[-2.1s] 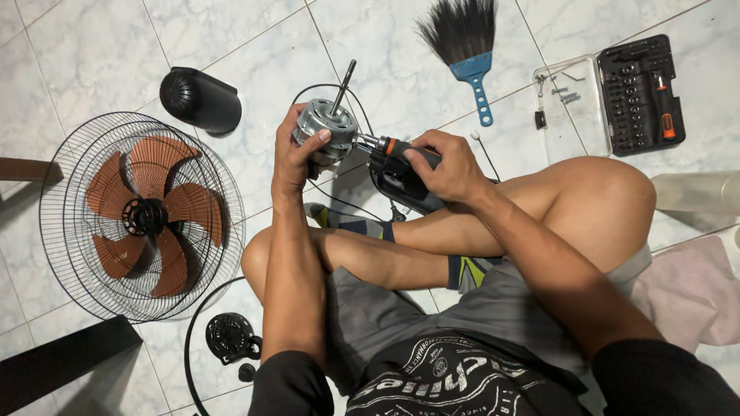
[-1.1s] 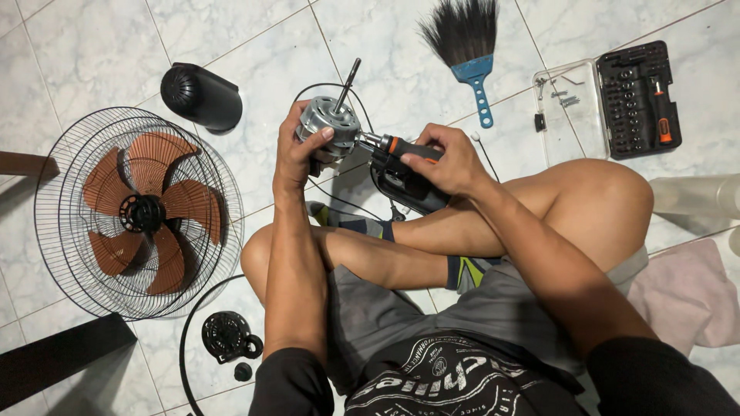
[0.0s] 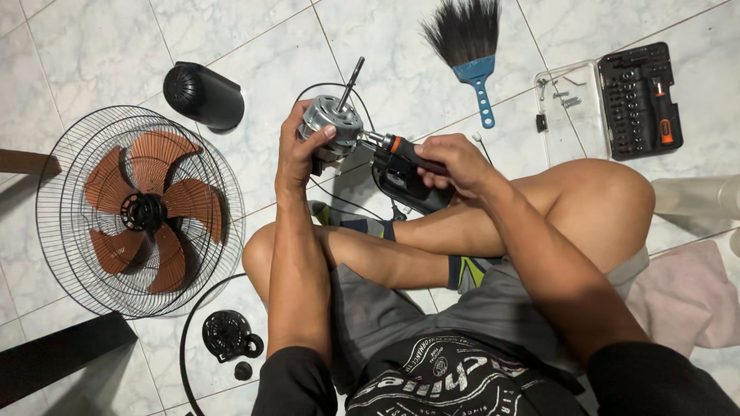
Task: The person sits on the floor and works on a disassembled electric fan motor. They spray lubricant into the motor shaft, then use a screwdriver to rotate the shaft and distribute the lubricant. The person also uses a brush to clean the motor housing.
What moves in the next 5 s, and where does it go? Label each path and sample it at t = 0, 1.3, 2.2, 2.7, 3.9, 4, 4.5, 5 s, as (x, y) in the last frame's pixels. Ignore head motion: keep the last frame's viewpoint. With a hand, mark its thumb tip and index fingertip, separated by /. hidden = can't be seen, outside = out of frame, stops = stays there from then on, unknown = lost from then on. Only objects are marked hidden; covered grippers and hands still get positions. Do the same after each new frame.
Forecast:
left hand: (330, 129)/(325, 105) (330, 134)/(330, 107) (329, 135)/(328, 102) (336, 133)/(331, 109) (335, 133)/(330, 109) (335, 133)/(329, 107) (332, 151)/(327, 93) (319, 164)/(331, 91)
right hand: (418, 148)/(420, 161) (411, 169)/(417, 153) (415, 162)/(421, 147) (416, 162)/(416, 149) (421, 145)/(423, 159) (420, 151)/(424, 157) (412, 177)/(417, 162) (410, 176)/(418, 161)

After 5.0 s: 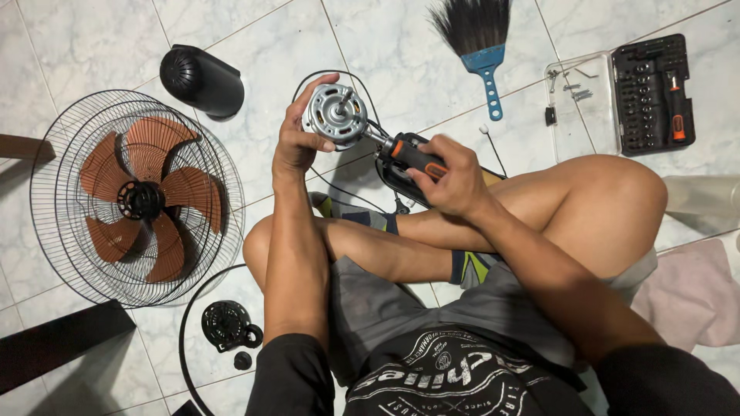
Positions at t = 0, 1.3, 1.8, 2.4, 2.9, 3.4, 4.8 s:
right hand: (414, 168)/(423, 154) (426, 146)/(428, 149) (425, 148)/(428, 146) (425, 149)/(426, 145) (424, 147)/(424, 159) (431, 152)/(433, 149) (430, 145)/(428, 156)

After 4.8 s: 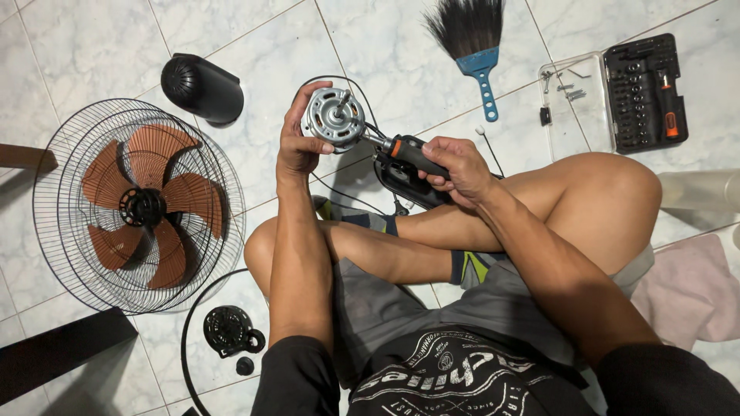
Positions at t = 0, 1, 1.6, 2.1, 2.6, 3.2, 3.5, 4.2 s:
left hand: (324, 156)/(328, 84) (325, 154)/(326, 84) (340, 148)/(328, 85) stops
right hand: (427, 147)/(426, 158) (409, 171)/(423, 150) (404, 174)/(419, 154) (419, 160)/(424, 157) (417, 162)/(423, 157) (413, 169)/(424, 157) (413, 161)/(421, 156) (411, 162)/(416, 173)

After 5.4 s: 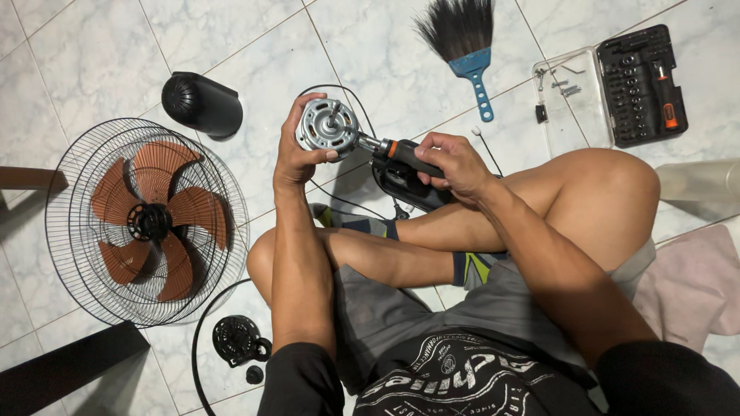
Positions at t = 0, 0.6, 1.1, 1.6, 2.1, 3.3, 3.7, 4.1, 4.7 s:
right hand: (420, 152)/(420, 158) (420, 150)/(419, 158) (416, 148)/(421, 155) (408, 158)/(421, 154) (407, 164)/(420, 151) (405, 168)/(412, 156) (406, 169)/(414, 155) (409, 175)/(410, 156) (408, 153)/(407, 158)

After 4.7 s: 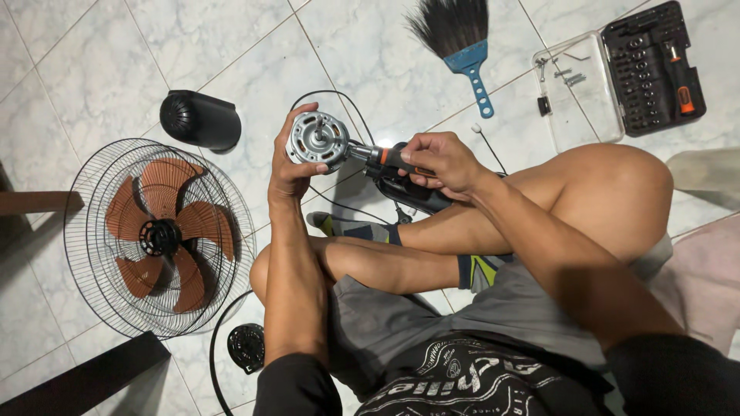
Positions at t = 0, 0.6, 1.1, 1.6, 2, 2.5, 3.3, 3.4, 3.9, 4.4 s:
black and orange ratchet screwdriver: (399, 159) (435, 147) (433, 185) (479, 207) (477, 210) (465, 213) (460, 213) stops
small metal screwdriver bit: hidden (393, 114) (432, 144) (511, 174) hidden hidden hidden hidden hidden hidden
left hand: (322, 169)/(316, 106) (330, 169)/(290, 97) (436, 185)/(421, 167) (496, 211)/(487, 187) (498, 214)/(488, 195) (484, 216)/(474, 193) (480, 214)/(470, 196) stops
right hand: (406, 156)/(406, 160) (444, 152)/(431, 134) (442, 201)/(431, 175) (515, 181)/(513, 170) (683, 79)/(673, 76) (618, 72)/(622, 71) (673, 81)/(668, 70) (671, 84)/(666, 74) (669, 89)/(666, 80) (671, 89)/(668, 82)

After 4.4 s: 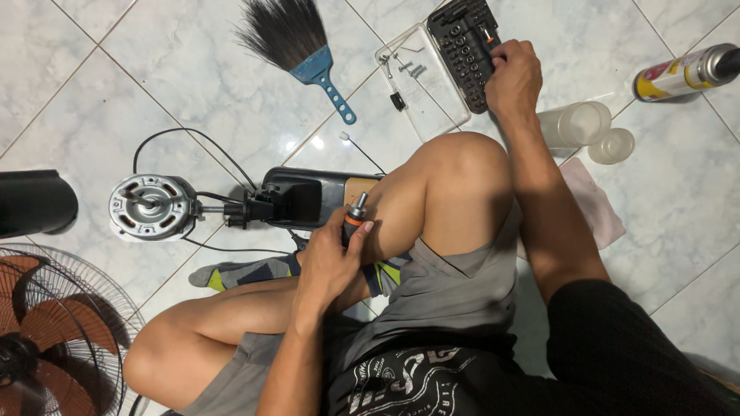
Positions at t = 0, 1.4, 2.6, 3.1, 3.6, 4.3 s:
right hand: (500, 60)/(496, 55) (508, 73)/(502, 64) (476, 85)/(477, 81) (478, 85)/(478, 77) (474, 81)/(478, 73) (483, 83)/(483, 78)

